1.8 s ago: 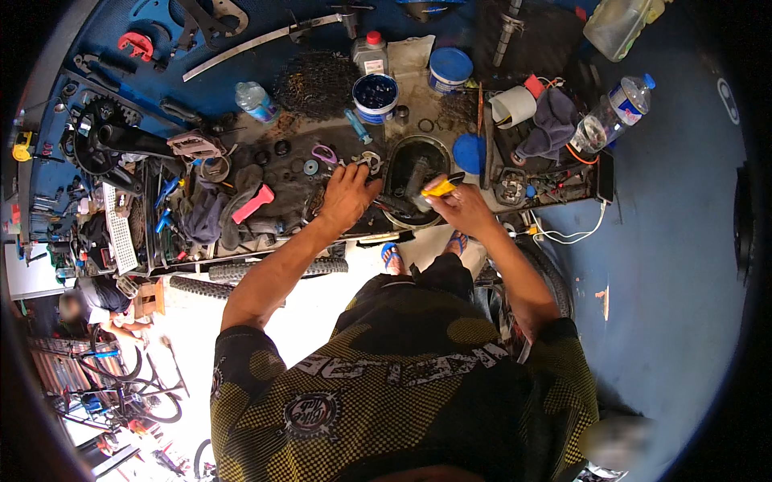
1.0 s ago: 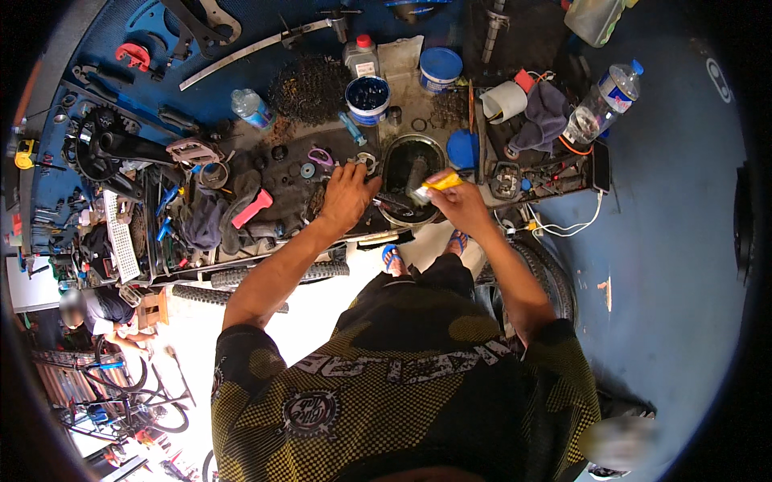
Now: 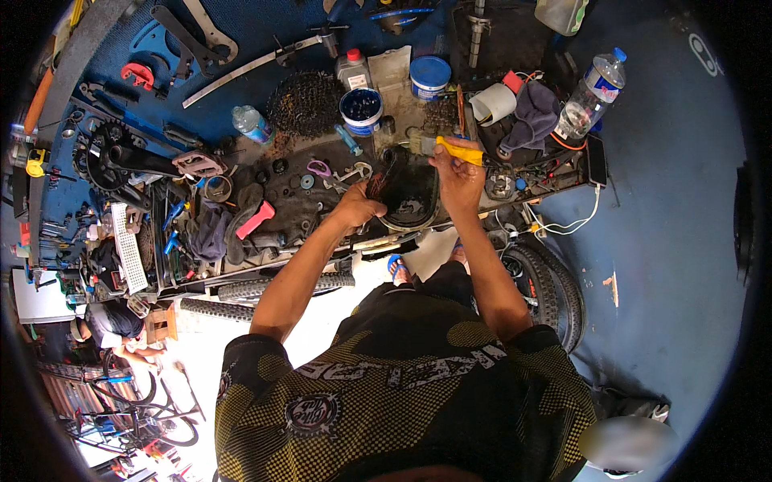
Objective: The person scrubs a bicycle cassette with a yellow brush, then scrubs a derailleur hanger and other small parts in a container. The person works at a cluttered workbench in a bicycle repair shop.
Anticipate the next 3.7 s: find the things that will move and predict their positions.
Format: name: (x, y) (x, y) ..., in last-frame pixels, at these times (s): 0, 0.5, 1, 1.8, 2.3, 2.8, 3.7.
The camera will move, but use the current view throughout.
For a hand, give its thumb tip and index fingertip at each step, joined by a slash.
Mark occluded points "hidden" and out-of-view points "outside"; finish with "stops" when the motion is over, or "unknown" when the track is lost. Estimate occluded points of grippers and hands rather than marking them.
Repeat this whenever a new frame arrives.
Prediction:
yellow-handled brush: (454, 149) (420, 191) (432, 186) (438, 161) (437, 162) (437, 166) (422, 187)
black crank arm with spindle and pedal: (381, 181) (388, 173) (386, 174) (373, 185) (370, 186) (379, 183) (298, 195)
left hand: (386, 211)/(389, 193) (396, 207)/(396, 194) (397, 211)/(395, 200) (383, 222)/(383, 201) (377, 219)/(374, 197) (384, 213)/(378, 196) (318, 221)/(315, 212)
right hand: (435, 153)/(443, 145) (407, 189)/(412, 181) (412, 182)/(417, 173) (419, 162)/(426, 157) (423, 171)/(425, 165) (430, 164)/(436, 157) (433, 183)/(417, 168)

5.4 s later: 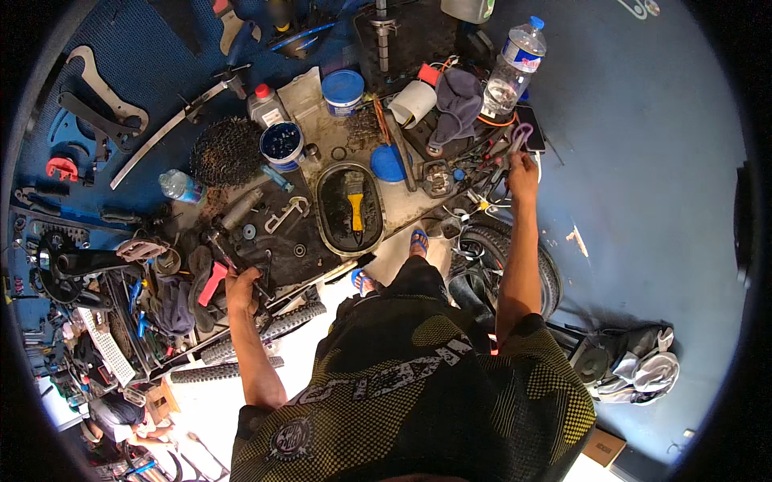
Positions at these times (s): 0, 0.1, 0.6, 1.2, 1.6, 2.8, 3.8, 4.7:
black crank arm with spindle and pedal: (226, 247) (229, 239) (230, 246) (242, 233) (245, 222) (248, 227) (287, 201) (297, 170)
left hand: (257, 269)/(251, 252) (260, 259)/(254, 243) (260, 264)/(253, 253) (262, 244)/(258, 241) (264, 234)/(260, 235) (257, 239)/(226, 221) (283, 213)/(283, 214) (315, 193)/(322, 182)
right hand: (505, 151)/(501, 153) (510, 154)/(505, 159) (483, 133)/(497, 134) (403, 161)/(409, 150) (413, 164)/(419, 154) (374, 201)/(359, 199) (354, 194)/(357, 182) (355, 200)/(356, 188)

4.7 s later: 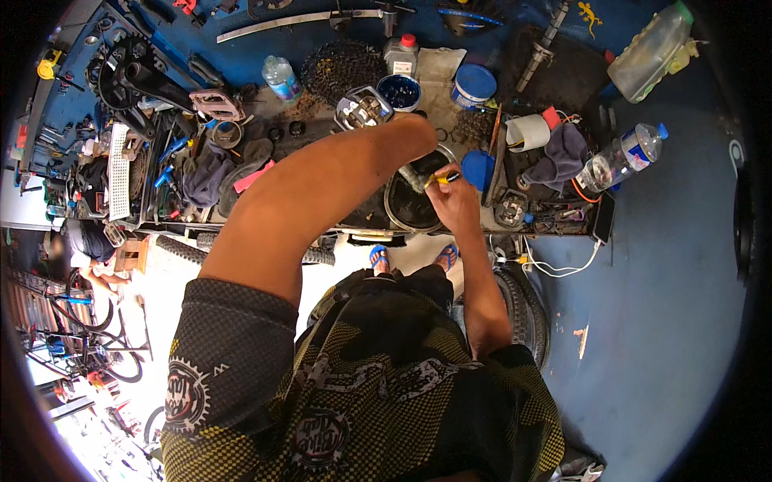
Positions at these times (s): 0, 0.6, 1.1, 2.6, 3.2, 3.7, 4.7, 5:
yellow-handled brush: (439, 181) (441, 175) (457, 164) (430, 192) (425, 201) (414, 190) stops
black crank arm with spindle and pedal: (396, 130) (404, 131) (402, 131) (399, 127) (402, 124) (412, 119) (411, 117) (402, 121)
left hand: (399, 159)/(409, 154) (404, 160)/(413, 156) (401, 162)/(411, 156) (409, 157)/(418, 153) (413, 156)/(420, 151) (418, 156)/(422, 151) (417, 156)/(420, 150) (404, 159)/(408, 149)
right hand: (433, 186)/(439, 177) (435, 176)/(443, 176) (451, 169)/(457, 160) (429, 196)/(427, 185) (427, 203)/(416, 192) (421, 187)/(408, 179) (404, 188)/(400, 183) (422, 194)/(410, 182)

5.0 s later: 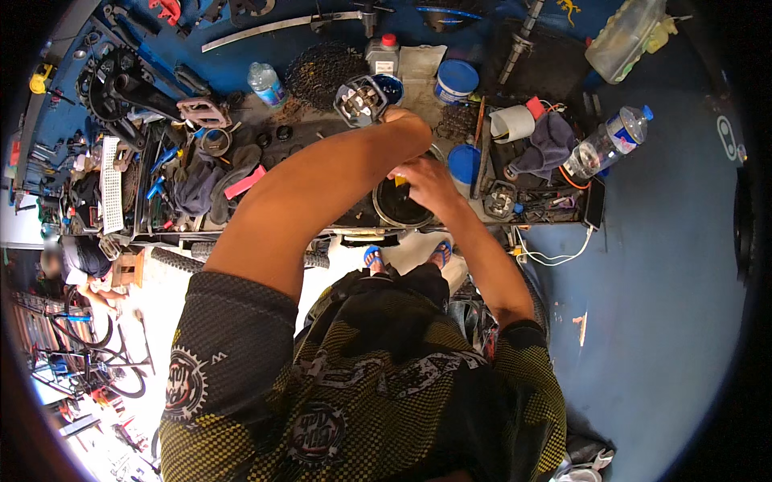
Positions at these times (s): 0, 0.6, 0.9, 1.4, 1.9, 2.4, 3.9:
yellow-handled brush: (401, 181) (420, 199) (417, 199) (418, 205) (437, 175) (431, 179) (454, 178)
black crank arm with spindle and pedal: (384, 118) (389, 121) (387, 122) (384, 123) (364, 133) (365, 133) (320, 153)
left hand: (388, 156)/(392, 146) (386, 160)/(391, 146) (382, 163)/(386, 147) (369, 164)/(374, 148) (366, 169)/(371, 148) (371, 167)/(375, 151) (318, 165)/(307, 143)
right hand: (408, 190)/(395, 178) (425, 199)/(411, 195) (421, 196)/(408, 192) (428, 209)/(415, 206) (422, 179)/(422, 173) (423, 185)/(422, 178) (444, 179)/(442, 172)

